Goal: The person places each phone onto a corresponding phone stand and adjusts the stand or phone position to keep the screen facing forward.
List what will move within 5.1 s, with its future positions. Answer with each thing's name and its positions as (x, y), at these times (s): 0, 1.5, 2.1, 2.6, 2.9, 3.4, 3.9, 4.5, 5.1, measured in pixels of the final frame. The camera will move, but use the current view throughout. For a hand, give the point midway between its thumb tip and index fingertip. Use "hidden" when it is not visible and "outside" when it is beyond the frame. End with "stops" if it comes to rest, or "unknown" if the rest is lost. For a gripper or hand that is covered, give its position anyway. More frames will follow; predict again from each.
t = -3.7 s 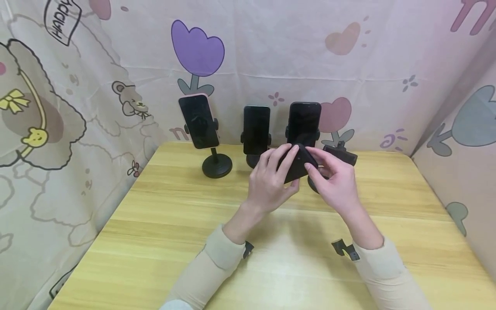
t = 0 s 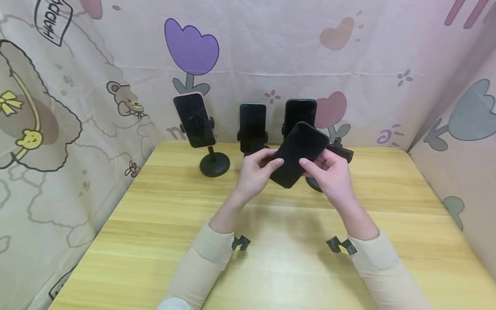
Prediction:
black smartphone in a black case: (298, 155) (356, 124) (357, 125) (359, 126) (359, 127) (358, 127) (354, 128) (348, 129) (347, 128)
left hand: (280, 158) (315, 144) (319, 147) (319, 147) (318, 147) (317, 146) stops
right hand: (298, 158) (359, 123) (353, 126) (354, 130) (354, 131) (353, 130) (349, 132) (345, 132) (368, 111)

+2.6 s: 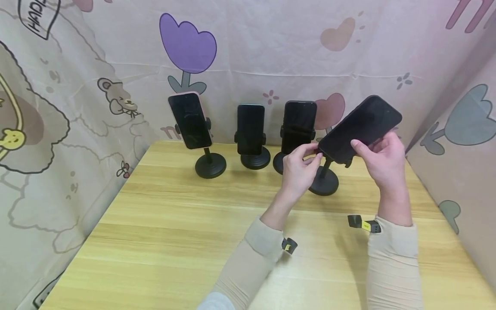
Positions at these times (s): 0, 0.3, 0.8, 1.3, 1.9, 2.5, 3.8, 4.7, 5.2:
black smartphone in a black case: (360, 130) (360, 130) (359, 131) (354, 131) (349, 132) (348, 132) (343, 137) (335, 145) (332, 151)
right hand: (354, 134) (355, 135) (354, 133) (349, 136) (346, 136) (370, 114) (358, 120) (349, 130) (345, 136)

